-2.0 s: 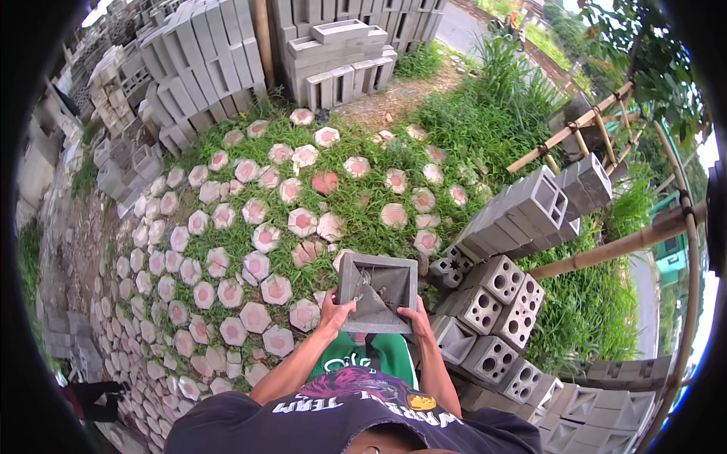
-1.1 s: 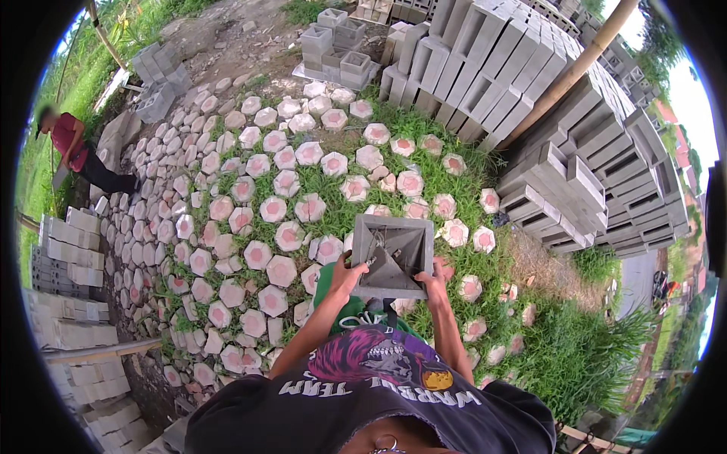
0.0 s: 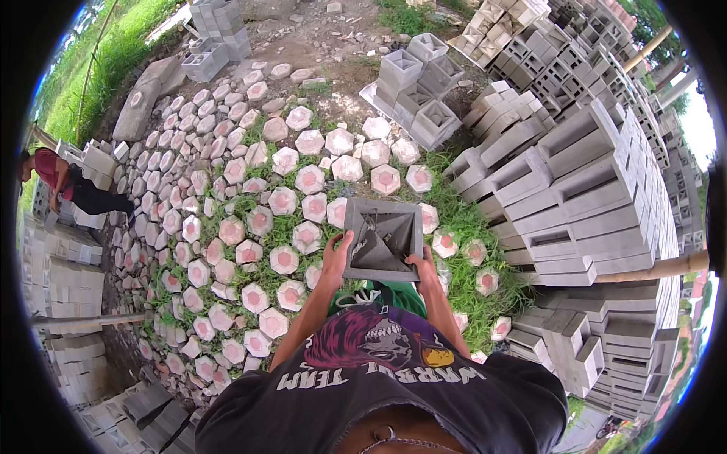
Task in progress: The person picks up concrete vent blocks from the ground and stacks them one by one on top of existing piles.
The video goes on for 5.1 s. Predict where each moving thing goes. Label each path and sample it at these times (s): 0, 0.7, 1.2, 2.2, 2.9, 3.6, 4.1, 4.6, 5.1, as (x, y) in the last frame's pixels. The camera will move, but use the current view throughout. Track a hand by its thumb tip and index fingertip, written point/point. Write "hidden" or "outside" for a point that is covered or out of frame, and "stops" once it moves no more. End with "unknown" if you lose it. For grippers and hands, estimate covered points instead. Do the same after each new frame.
dark gray concrete vent block: (383, 238) (395, 122) (379, 73) (402, 45) (403, 59) stops
left hand: (350, 234)/(344, 238) (372, 119)/(360, 132) (361, 78)/(353, 79) (381, 49)/(378, 52) (388, 58)/(385, 61) stops
right hand: (408, 260)/(413, 245) (416, 141)/(421, 135) (392, 91)/(402, 92) (411, 56)/(417, 64) (405, 72)/(409, 80) stops

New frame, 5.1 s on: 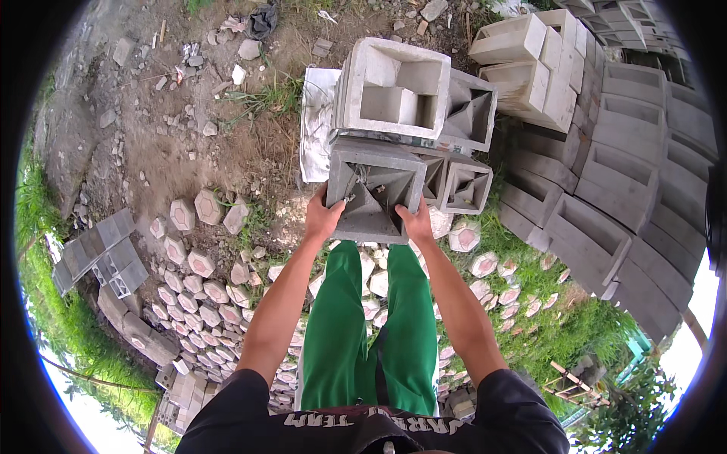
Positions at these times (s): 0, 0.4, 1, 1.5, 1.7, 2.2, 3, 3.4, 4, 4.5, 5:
left hand: (342, 203)/(332, 183) (340, 197)/(327, 181) (342, 263)/(335, 255) (362, 288)/(376, 280) (373, 310)/(396, 295) (380, 343)/(389, 334) (503, 355)/(486, 348) (540, 356)/(531, 348) (535, 382)/(528, 377) (539, 382)/(533, 380) (518, 408)/(507, 400)
right hand: (397, 207)/(408, 187) (394, 200)/(408, 189) (400, 257)/(404, 245) (462, 270)/(453, 266) (476, 287)/(464, 287) (470, 336)/(455, 337) (491, 374)/(488, 376) (510, 389)/(497, 386) (504, 394)/(502, 390) (510, 401)/(504, 399) (485, 419)/(485, 413)

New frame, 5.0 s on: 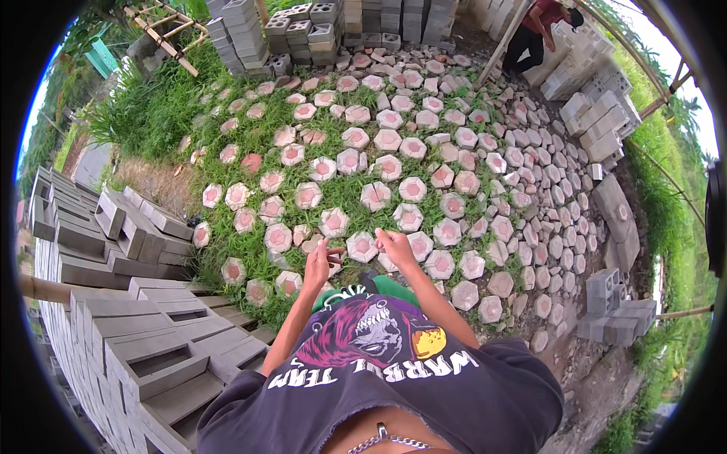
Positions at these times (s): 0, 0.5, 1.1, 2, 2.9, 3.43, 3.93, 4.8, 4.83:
left hand: (322, 240)/(336, 243) (337, 181)/(350, 200) (322, 98)/(318, 111) (335, 43)/(336, 49) (321, 15)/(323, 24) (335, 15)/(336, 23) (349, 14)/(349, 20) (347, 43)/(340, 46) (346, 43)/(339, 46)
right hand: (377, 231)/(379, 248) (368, 178)/(370, 183) (352, 108)/(352, 120) (361, 49)/(363, 53) (359, 19)/(356, 24) (366, 20)/(365, 23) (372, 23)/(370, 26) (361, 41)/(365, 45) (360, 41)/(364, 45)

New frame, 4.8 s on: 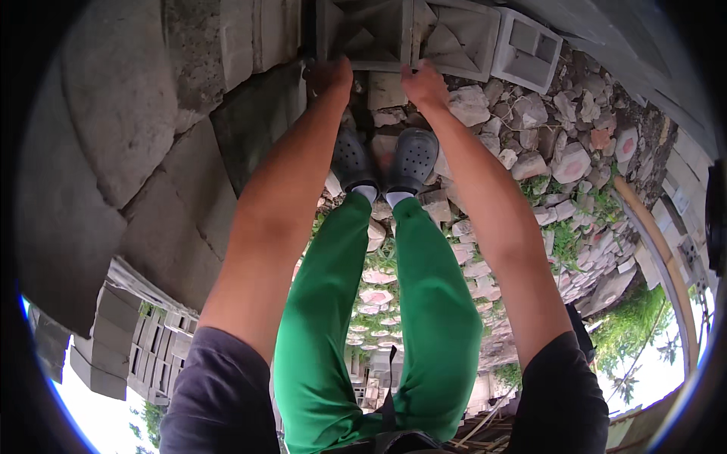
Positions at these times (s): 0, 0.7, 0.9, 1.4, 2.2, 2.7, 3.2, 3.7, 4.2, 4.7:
gray concrete vent block: (363, 32) (359, 36) (366, 34) (372, 103) (385, 111) (386, 118) (428, 375) outside outside (327, 445)
left hand: (340, 59)/(312, 64) (327, 60)/(316, 63) (329, 59)/(326, 66) (334, 126)/(327, 136) (343, 120)/(336, 125) (349, 134)/(345, 137) (380, 383)/(345, 329) outside/(327, 429) outside/(345, 445) (348, 447)/(348, 432)
right hand: (405, 67)/(421, 72) (394, 51)/(412, 55) (400, 46)/(417, 50) (408, 101)/(427, 96) (411, 119)/(428, 115) (417, 125)/(415, 129) (487, 396)/(518, 314) outside/(364, 453) outside (312, 451)/(302, 431)

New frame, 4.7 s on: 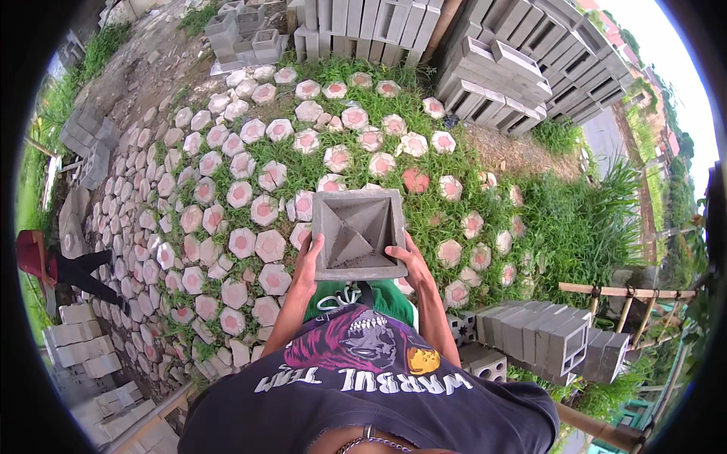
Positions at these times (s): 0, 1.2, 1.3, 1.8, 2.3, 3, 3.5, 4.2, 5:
gray concrete vent block: (359, 234) (258, 85) (255, 79) (247, 40) (236, 33) (229, 23) (241, 11) (245, 36) (245, 44)
left hand: (320, 238)/(321, 232) (229, 92)/(235, 102) (228, 84)/(232, 95) (233, 42)/(226, 55) (218, 35)/(220, 44) (213, 23)/(218, 29) (228, 12)/(228, 20) (233, 34)/(233, 42) (233, 46)/(233, 53)
right hand: (390, 253)/(398, 232) (281, 77)/(285, 78) (278, 73)/(282, 74) (267, 32)/(270, 36) (251, 26)/(259, 31) (239, 17)/(246, 23) (249, 4)/(255, 11) (253, 30)/(260, 38) (251, 39)/(259, 41)

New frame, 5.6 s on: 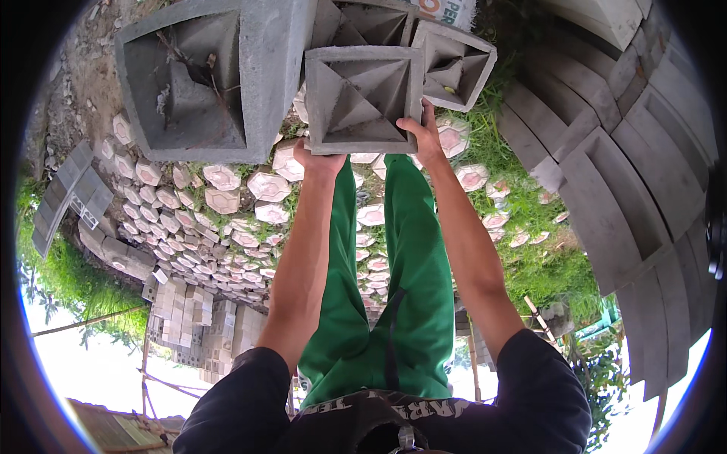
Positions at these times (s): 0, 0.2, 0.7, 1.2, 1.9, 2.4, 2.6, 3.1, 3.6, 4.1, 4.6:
gray concrete vent block: (363, 99) (365, 101) (361, 101) (358, 95) (360, 71) (365, 48) (363, 48) (366, 42) (366, 69) stops
left hand: (307, 137)/(323, 116) (309, 136)/(324, 115) (302, 128)/(318, 108) (294, 118)/(316, 94) (292, 93)/(313, 70) (287, 65)/(314, 45) (284, 68)/(309, 48) (287, 86)/(300, 75) (356, 187)/(363, 203) (452, 366)/(427, 328) (465, 426)/(451, 389)
right hand: (400, 121)/(413, 97) (399, 121)/(412, 104) (387, 124)/(394, 122) (383, 126)/(388, 121) (389, 102)/(393, 98) (393, 79)/(397, 76) (390, 78)/(394, 77) (381, 84)/(398, 83) (435, 191)/(421, 209) (543, 271)/(523, 270) (530, 368)/(502, 354)

